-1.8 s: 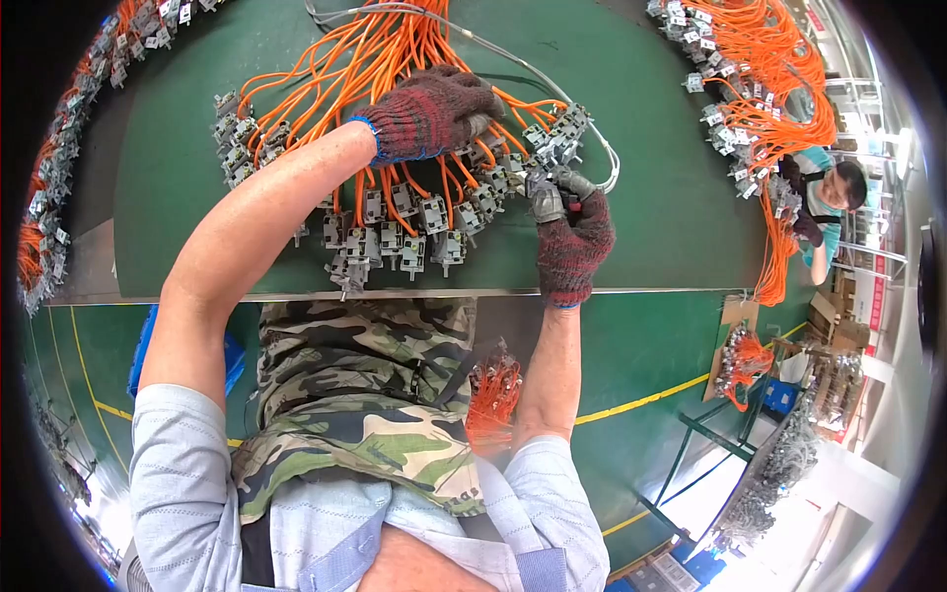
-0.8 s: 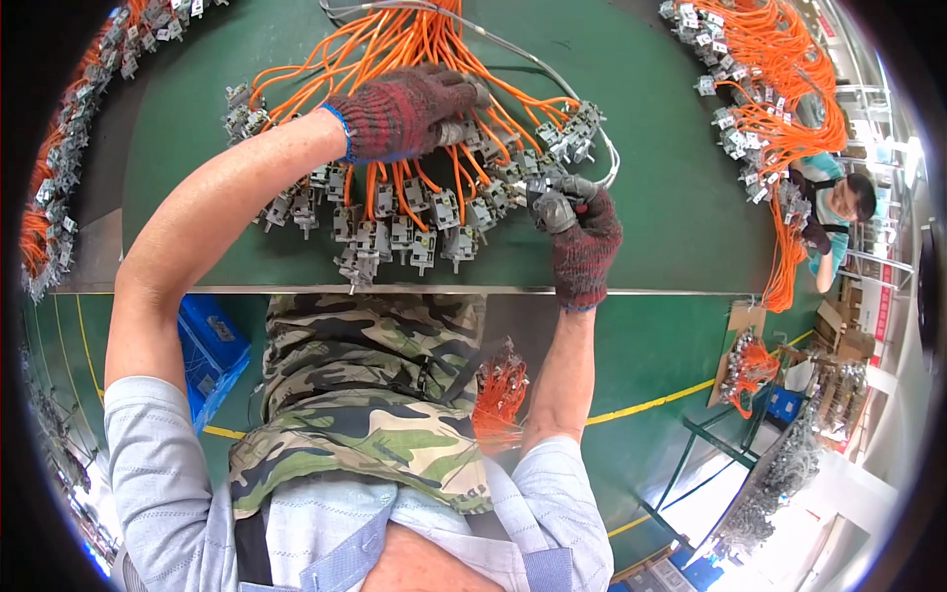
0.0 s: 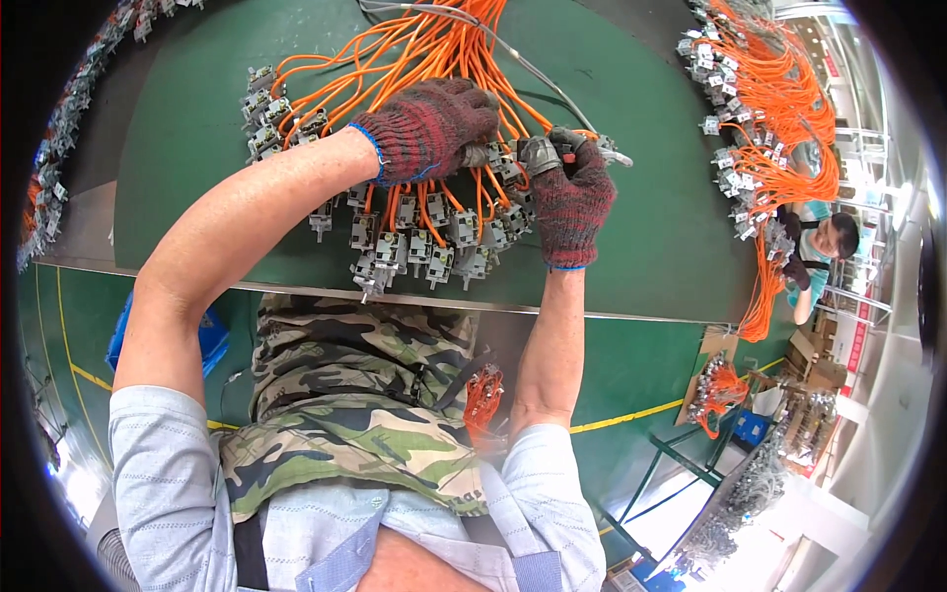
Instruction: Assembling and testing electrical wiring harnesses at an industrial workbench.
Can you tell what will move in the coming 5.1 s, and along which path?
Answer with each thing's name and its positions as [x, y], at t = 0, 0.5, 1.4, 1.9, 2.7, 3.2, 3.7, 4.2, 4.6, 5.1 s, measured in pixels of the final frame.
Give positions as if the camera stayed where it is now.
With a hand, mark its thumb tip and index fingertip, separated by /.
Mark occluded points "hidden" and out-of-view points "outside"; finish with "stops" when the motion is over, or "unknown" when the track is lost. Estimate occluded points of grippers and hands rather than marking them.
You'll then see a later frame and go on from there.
bundle of orange wire harnesses with metal switches: [419, 155] [425, 164] [426, 163] [426, 158] [432, 159] [431, 152] [424, 147] [418, 134] [414, 137] [417, 159]
test plug with gray cable: [552, 148] [568, 227] [555, 239] [549, 232] [532, 271] [529, 275] [518, 241] [493, 210] [489, 208] [497, 280]
left hand: [479, 152]/[482, 131] [477, 147]/[480, 130] [480, 146]/[480, 126] [473, 147]/[486, 122] [411, 274]/[427, 233] [410, 274]/[425, 240] [412, 270]/[424, 238] [414, 270]/[428, 236] [414, 273]/[428, 237] [385, 296]/[374, 229]
right hand: [539, 144]/[550, 135] [580, 225]/[589, 213] [535, 233]/[554, 220] [529, 228]/[546, 213] [539, 273]/[558, 265] [533, 281]/[551, 272] [520, 244]/[541, 231] [482, 209]/[500, 194] [474, 213]/[489, 194] [490, 282]/[515, 266]

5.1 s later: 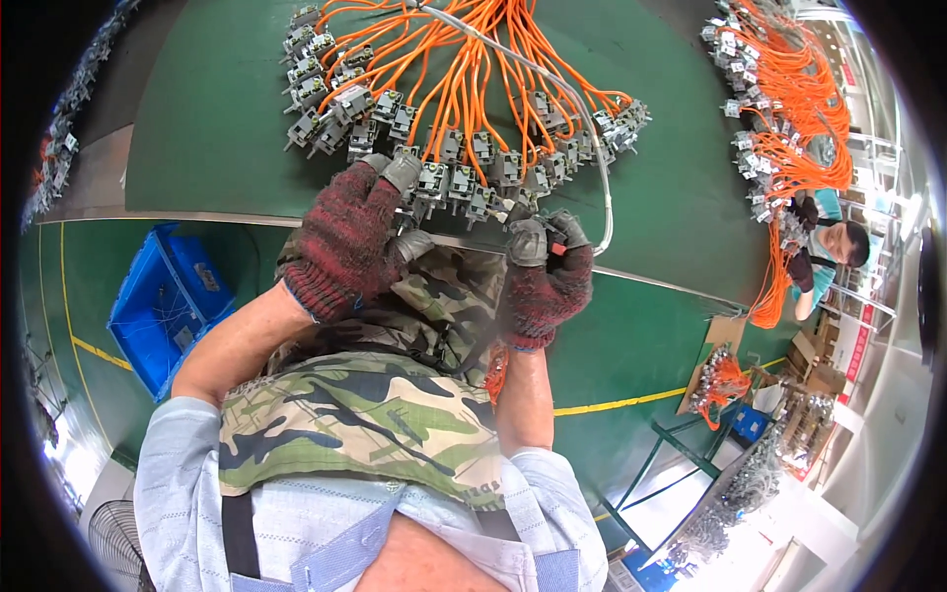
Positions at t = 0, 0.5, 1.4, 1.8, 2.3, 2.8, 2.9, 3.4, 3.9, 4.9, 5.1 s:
bundle of orange wire harnesses with metal switches: [462, 98] [465, 95] [462, 85] [460, 80] [463, 83] [485, 76] [491, 74] stops
test plug with gray cable: [534, 226] [523, 216] [519, 198] [503, 172] [504, 174] [554, 161] [583, 162] [571, 187] [572, 197] [547, 177] [542, 169]
left hand: [416, 238]/[413, 163] [423, 224]/[403, 148] [433, 227]/[401, 146] [439, 230]/[407, 146] [441, 234]/[410, 149] [504, 223]/[466, 141] [523, 220]/[489, 137] [513, 217]/[483, 139] [516, 216]/[483, 136] [517, 224]/[489, 139] [515, 224]/[488, 142]
right hand: [528, 227]/[552, 214] [506, 212]/[535, 198] [506, 195]/[532, 180] [487, 170]/[513, 155] [490, 178]/[513, 160] [543, 163]/[558, 148] [574, 160]/[589, 149] [562, 182]/[578, 172] [561, 194]/[577, 180] [540, 181]/[556, 165] [532, 170]/[546, 155]

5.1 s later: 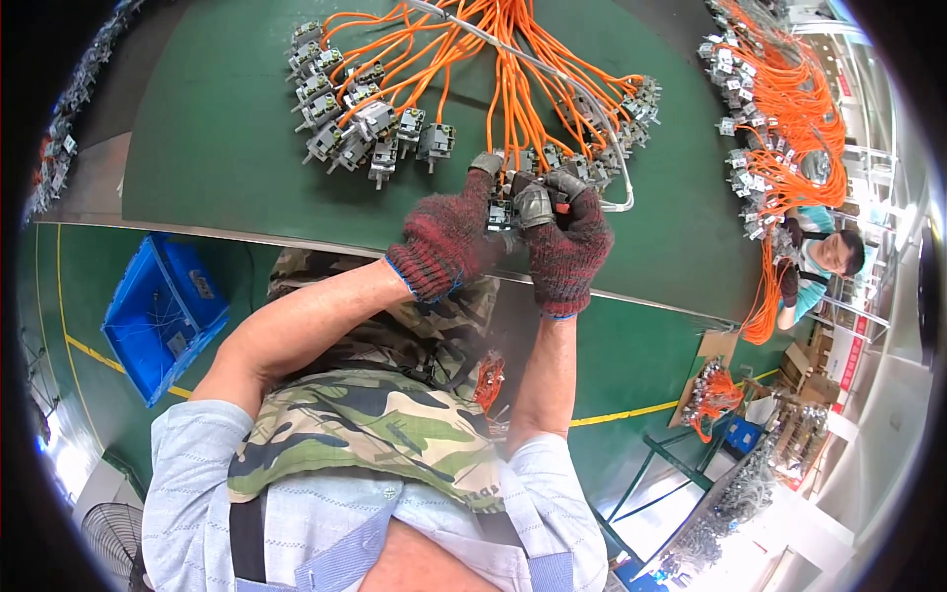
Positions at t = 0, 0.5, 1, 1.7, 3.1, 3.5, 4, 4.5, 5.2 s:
bundle of orange wire harnesses with metal switches: [497, 93] [488, 74] [489, 70] [501, 92] [500, 100] [498, 99] [497, 106] stops
test plug with gray cable: [542, 192] [513, 169] [498, 148] [567, 166] [551, 174] [536, 168] [514, 229] [507, 242] [489, 234]
left hand: [514, 245]/[489, 163] [396, 138]/[381, 102] [383, 145]/[374, 115] [462, 190]/[436, 170] [424, 217]/[428, 187] [425, 215]/[427, 189] [415, 227]/[433, 168] [407, 231]/[428, 168] [415, 223]/[428, 177]
right hand: [532, 193]/[546, 178] [506, 172]/[524, 152] [490, 149]/[510, 134] [564, 163]/[570, 150] [548, 171]/[559, 152] [529, 165]/[541, 152] [507, 227]/[526, 210] [495, 237]/[521, 222] [478, 233]/[506, 215]

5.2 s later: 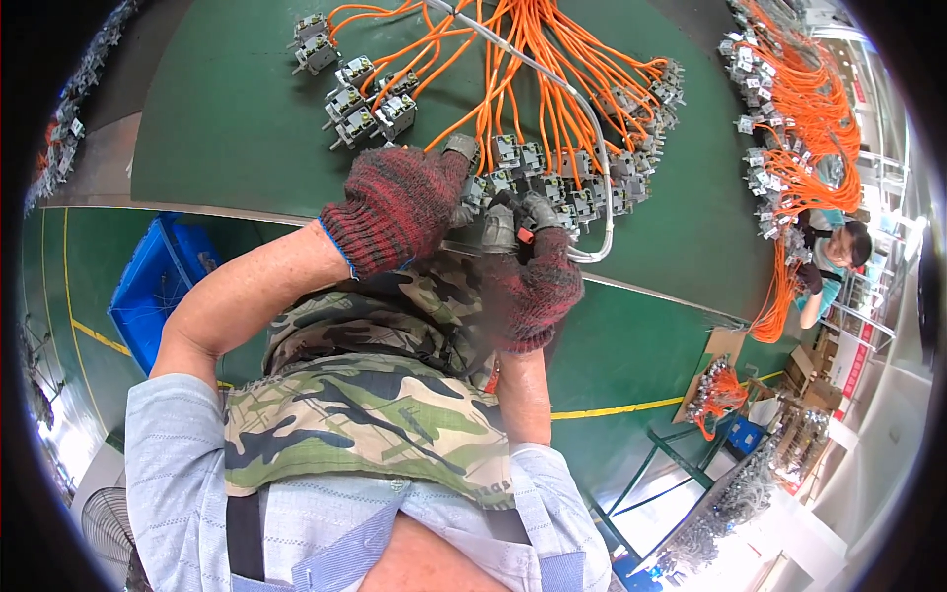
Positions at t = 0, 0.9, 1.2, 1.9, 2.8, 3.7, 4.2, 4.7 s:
bundle of orange wire harnesses with metal switches: [521, 92] [517, 89] [515, 90] [515, 84] [520, 81] [520, 81] [518, 73] [527, 74]
test plug with gray cable: [511, 218] [518, 214] [530, 217] [527, 206] [518, 189] [500, 207] [497, 209] [426, 211]
left hand: [433, 205]/[448, 158] [435, 204]/[451, 160] [436, 207]/[449, 160] [445, 194]/[444, 173] [435, 207]/[451, 151] [445, 202]/[446, 160] [436, 202]/[435, 150] [375, 126]/[374, 51]
right hand: [499, 217]/[528, 199] [502, 211]/[531, 195] [520, 211]/[547, 195] [516, 201]/[533, 183] [509, 186]/[529, 170] [488, 207]/[511, 184] [481, 208]/[508, 196] [416, 214]/[426, 186]

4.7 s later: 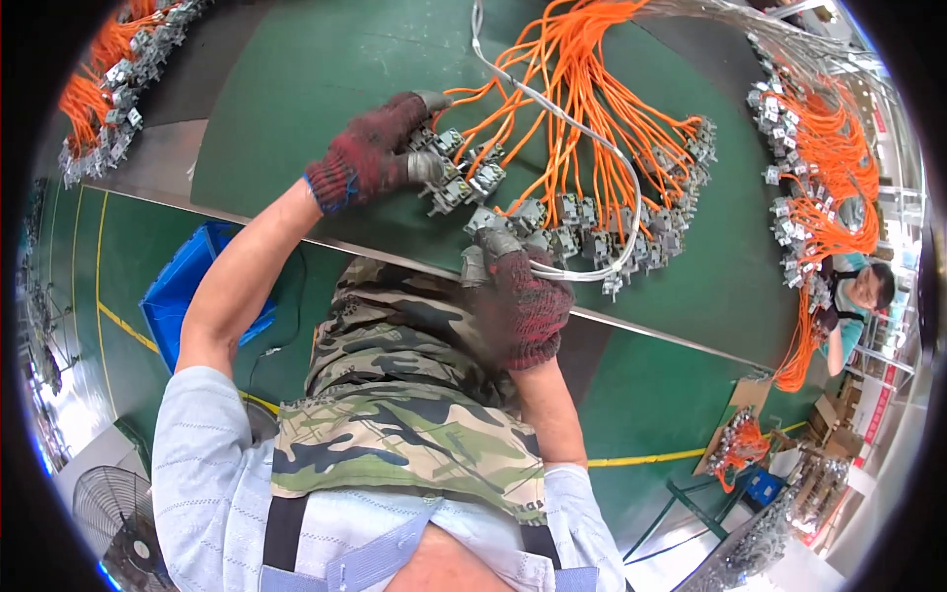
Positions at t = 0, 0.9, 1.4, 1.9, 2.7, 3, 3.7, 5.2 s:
bundle of orange wire harnesses with metal switches: [577, 136] [558, 160] [558, 162] [554, 164] [553, 160] [552, 154] [548, 158] [553, 143]
test plug with gray cable: [485, 255] [582, 237] [592, 264] [570, 271] [553, 264] [587, 226] [553, 232] [510, 224]
left hand: [443, 173]/[442, 102] [488, 255]/[492, 195] [488, 254]/[495, 194] [486, 255]/[493, 194] [492, 257]/[494, 197] [491, 259]/[493, 198] [490, 259]/[495, 197] [482, 237]/[478, 169]
right hand: [475, 257]/[487, 232] [576, 232]/[586, 227] [583, 253]/[595, 247] [562, 263]/[571, 255] [543, 258]/[556, 249] [579, 215]/[592, 211] [543, 226]/[558, 214] [498, 220]/[518, 210]

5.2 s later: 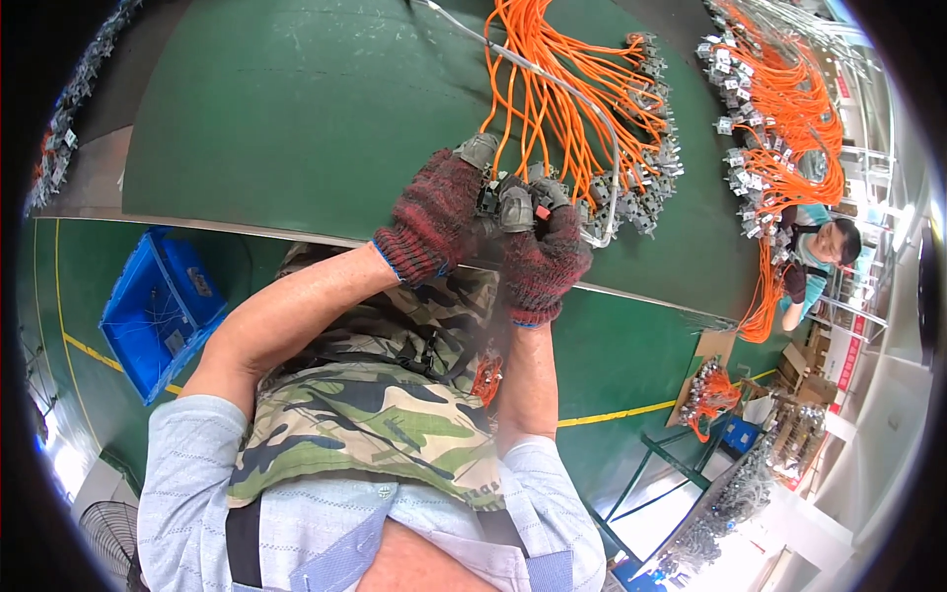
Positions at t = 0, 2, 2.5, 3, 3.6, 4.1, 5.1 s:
bundle of orange wire harnesses with metal switches: [570, 111] [585, 108] [637, 151] [762, 287] [755, 196] [789, 208] hidden
test plug with gray cable: [524, 200] [301, 192] hidden hidden hidden hidden hidden
second bundle of orange wire harnesses: [487, 379] [487, 379] [487, 379] [487, 379] [487, 379] [487, 379] [464, 391]
left hand: [487, 213]/[485, 138] [493, 231]/[493, 165] [533, 305]/[584, 286] [618, 237]/[646, 216] [630, 254]/[648, 225] [644, 234]/[664, 213] [635, 180]/[647, 153]
right hand: [517, 196]/[536, 184] outside [780, 83]/[769, 64] [863, 250]/[859, 249] [856, 171]/[857, 174] [630, 306]/[639, 302] [485, 414]/[476, 425]

